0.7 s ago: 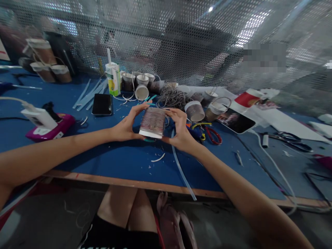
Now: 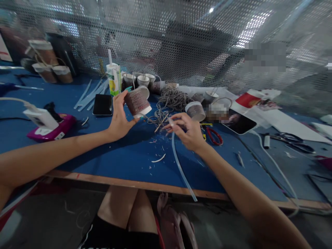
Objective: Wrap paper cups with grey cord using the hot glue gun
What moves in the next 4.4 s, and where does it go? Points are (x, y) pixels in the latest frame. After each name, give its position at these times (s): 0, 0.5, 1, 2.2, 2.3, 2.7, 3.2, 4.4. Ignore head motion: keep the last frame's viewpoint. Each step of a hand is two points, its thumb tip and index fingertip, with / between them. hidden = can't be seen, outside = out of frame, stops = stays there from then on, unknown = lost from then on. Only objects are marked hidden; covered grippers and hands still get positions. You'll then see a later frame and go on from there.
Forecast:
cord-wrapped paper cup: (138, 103) (135, 100) (140, 105) (144, 110) stops
blue hot glue gun: (179, 126) (182, 126) (202, 113) (186, 124) (186, 125) (190, 122) (192, 120) (182, 126)
left hand: (148, 122)/(133, 94) (146, 122)/(126, 94) (149, 124)/(135, 97) (151, 127)/(145, 102) (151, 127)/(145, 102) (152, 127)/(144, 101) (151, 127)/(142, 100) (150, 130)/(140, 100)
right hand: (175, 125)/(174, 124) (190, 141)/(193, 132) (206, 108)/(197, 118) (173, 136)/(178, 145) (174, 135)/(180, 144) (177, 134)/(184, 142) (180, 134)/(187, 140) (186, 130)/(191, 114)

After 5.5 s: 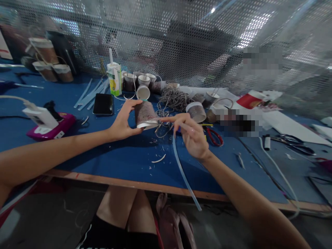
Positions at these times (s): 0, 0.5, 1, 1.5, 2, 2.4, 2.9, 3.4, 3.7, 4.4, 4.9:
cord-wrapped paper cup: (146, 116) (147, 114) (149, 113) (148, 113) (154, 121) (151, 119) (138, 101) (137, 100) (139, 103) (143, 109) (144, 110)
blue hot glue gun: (179, 128) (179, 128) (179, 128) (179, 128) (179, 128) (179, 128) (179, 128) (180, 127) (182, 122) (185, 119) (187, 119)
left hand: (151, 132)/(148, 106) (151, 132)/(148, 104) (151, 134)/(147, 101) (150, 137)/(143, 99) (152, 147)/(157, 109) (153, 135)/(154, 107) (147, 122)/(130, 96) (146, 121)/(129, 96) (148, 123)/(132, 98) (150, 127)/(142, 101) (148, 127)/(142, 102)
right hand: (190, 124)/(183, 136) (184, 125)/(181, 139) (199, 121)/(191, 139) (208, 110)/(200, 124) (161, 141)/(171, 113) (162, 136)/(172, 112) (183, 121)/(186, 116) (185, 144)/(189, 130) (187, 131)/(192, 126) (172, 130)/(182, 142) (175, 131)/(186, 143)

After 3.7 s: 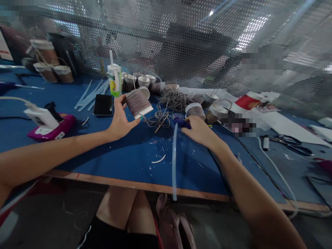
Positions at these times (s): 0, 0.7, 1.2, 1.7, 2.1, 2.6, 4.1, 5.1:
cord-wrapped paper cup: (139, 104) (143, 110) (143, 110) (143, 109) (142, 109) (142, 109) (148, 114) (148, 114)
blue hot glue gun: (182, 122) (184, 120) (186, 120) (189, 118) (191, 117) (192, 116) (179, 127) (179, 127)
left hand: (147, 124)/(132, 99) (149, 128)/(141, 102) (148, 128)/(142, 103) (148, 127)/(141, 103) (150, 127)/(140, 102) (150, 127)/(139, 101) (151, 131)/(146, 106) (150, 132)/(146, 107)
right hand: (186, 132)/(191, 127) (172, 131)/(182, 143) (174, 132)/(186, 143) (179, 131)/(193, 143) (181, 132)/(195, 141) (183, 132)/(196, 138) (163, 137)/(169, 135) (179, 127)/(180, 140)

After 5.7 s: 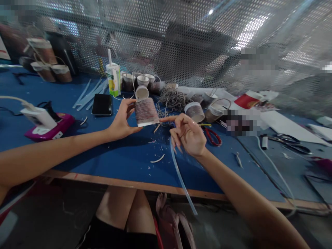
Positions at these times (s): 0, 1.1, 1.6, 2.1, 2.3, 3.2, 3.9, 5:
cord-wrapped paper cup: (147, 112) (153, 121) (145, 109) (135, 101) (134, 100) (138, 105) (140, 108) (151, 111)
blue hot glue gun: (176, 127) (176, 127) (176, 127) (176, 127) (176, 127) (180, 120) (204, 109) (247, 101)
left hand: (150, 131)/(143, 105) (152, 143)/(153, 106) (151, 128)/(141, 99) (146, 119)/(130, 94) (145, 121)/(127, 95) (146, 122)/(135, 96) (145, 127)/(136, 100) (154, 117)/(162, 108)
right hand: (195, 118)/(187, 132) (164, 139)/(174, 116) (171, 130)/(175, 126) (189, 115)/(198, 114) (197, 111)/(203, 112) (186, 129)/(187, 125) (192, 114)/(197, 118) (214, 100)/(218, 111)

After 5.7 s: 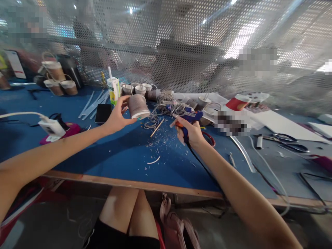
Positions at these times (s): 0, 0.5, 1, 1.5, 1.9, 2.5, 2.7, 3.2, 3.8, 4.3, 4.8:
cord-wrapped paper cup: (138, 107) (138, 122) (138, 116) (139, 118) (139, 118) (138, 116) (138, 116) (138, 116) (137, 117) (135, 119) (139, 120)
blue hot glue gun: (189, 120) (180, 123) (177, 127) (174, 130) (173, 130) (177, 127) (179, 126) (180, 125) (178, 131) (171, 131) (171, 131)
left hand: (144, 125)/(136, 103) (143, 137)/(140, 114) (144, 132)/(138, 108) (146, 132)/(140, 108) (146, 132)/(140, 108) (146, 131)/(139, 107) (146, 131)/(139, 107) (146, 132)/(138, 107) (144, 135)/(136, 106) (137, 140)/(131, 108) (145, 135)/(142, 110)
right hand: (180, 120)/(182, 129) (172, 128)/(177, 137) (168, 135)/(174, 146) (163, 138)/(173, 146) (163, 139)/(173, 144) (168, 137)/(179, 146) (170, 136)/(180, 145) (171, 136)/(181, 142) (180, 145)/(187, 130) (163, 133)/(162, 133) (179, 113)/(177, 120)

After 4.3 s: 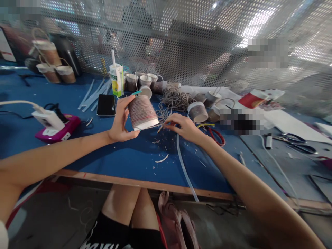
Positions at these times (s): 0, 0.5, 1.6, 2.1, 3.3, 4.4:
cord-wrapped paper cup: (143, 113) (146, 113) (144, 116) (146, 116) (145, 109) (142, 104)
left hand: (144, 136)/(138, 100) (151, 130)/(150, 103) (150, 127)/(150, 104) (153, 129)/(152, 104) (149, 132)/(141, 97) (146, 129)/(134, 93)
right hand: (170, 129)/(168, 128) (189, 107)/(186, 114) (198, 115)/(196, 108) (176, 140)/(168, 135) (189, 123)/(193, 106) (184, 129)/(189, 118)

